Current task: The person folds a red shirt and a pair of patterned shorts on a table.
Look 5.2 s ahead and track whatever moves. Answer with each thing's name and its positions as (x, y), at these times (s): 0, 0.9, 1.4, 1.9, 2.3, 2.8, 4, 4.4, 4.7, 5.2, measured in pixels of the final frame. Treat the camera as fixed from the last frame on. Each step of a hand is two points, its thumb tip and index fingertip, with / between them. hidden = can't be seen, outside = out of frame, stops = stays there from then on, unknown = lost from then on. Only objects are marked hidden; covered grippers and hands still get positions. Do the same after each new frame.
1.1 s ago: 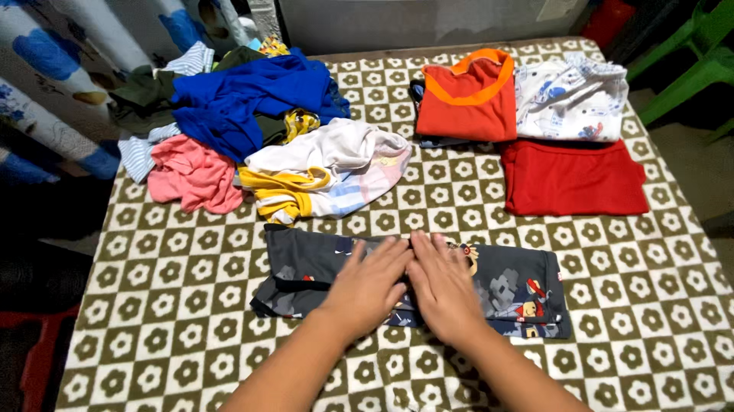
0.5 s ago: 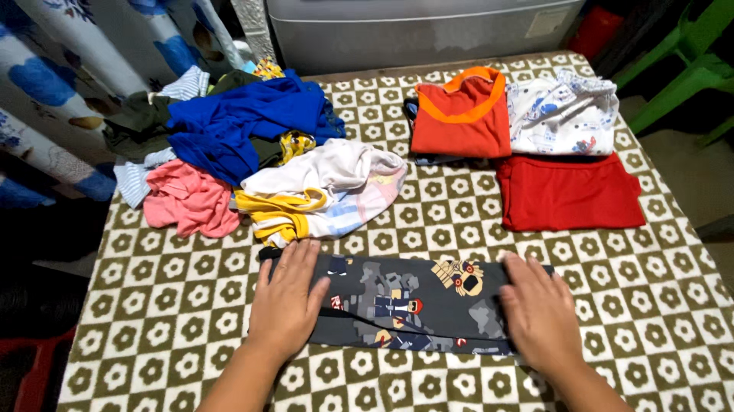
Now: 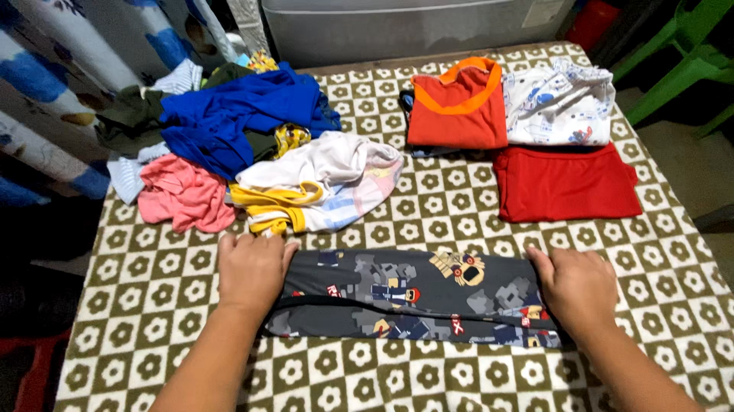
dark gray patterned shorts: (411, 296) (412, 299) (413, 297) (414, 296) (412, 299) (412, 299) (404, 300) (376, 305) (363, 300) (360, 302)
left hand: (298, 248)/(278, 253) (362, 298)/(360, 261) (266, 241)/(256, 254) (285, 260)/(266, 273) (377, 270)/(366, 248) (370, 278)/(359, 242) (255, 277)/(248, 261) (268, 284)/(262, 266) (277, 293)/(269, 271) (277, 293)/(267, 271)
right hand: (530, 252)/(555, 274) (443, 305)/(450, 257) (460, 305)/(474, 257) (458, 305)/(472, 257) (458, 305)/(474, 258) (457, 309)/(473, 261) (531, 306)/(550, 304) (465, 290)/(482, 268) (400, 330)/(404, 288) (414, 301)/(427, 283)

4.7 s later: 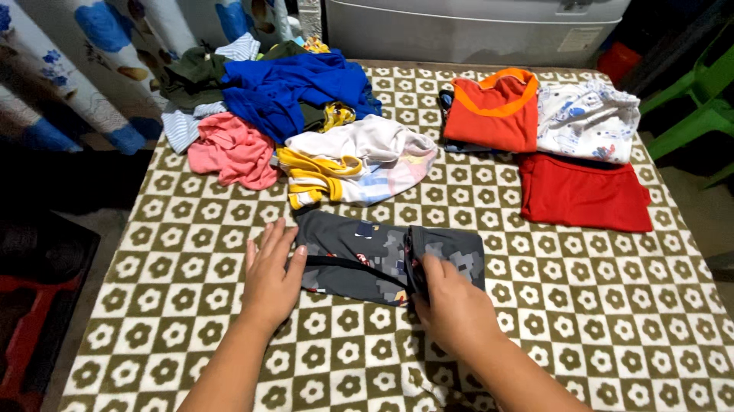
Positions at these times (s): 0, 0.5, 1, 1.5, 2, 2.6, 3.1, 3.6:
dark gray patterned shorts: (388, 261) (387, 260) (384, 260) (384, 262) (384, 263) (337, 239) (333, 252) (428, 185)
left hand: (302, 250)/(295, 230) (303, 250)/(294, 230) (304, 252)/(294, 232) (308, 253)/(294, 231) (304, 253)/(291, 232) (266, 246)/(287, 240) (290, 254)/(288, 240) (300, 252)/(293, 237)
right hand: (417, 295)/(425, 258) (435, 268)/(448, 254) (402, 303)/(415, 246) (422, 272)/(429, 234) (455, 277)/(496, 256) (285, 270)/(295, 216) (350, 252)/(384, 241) (445, 223)/(455, 190)

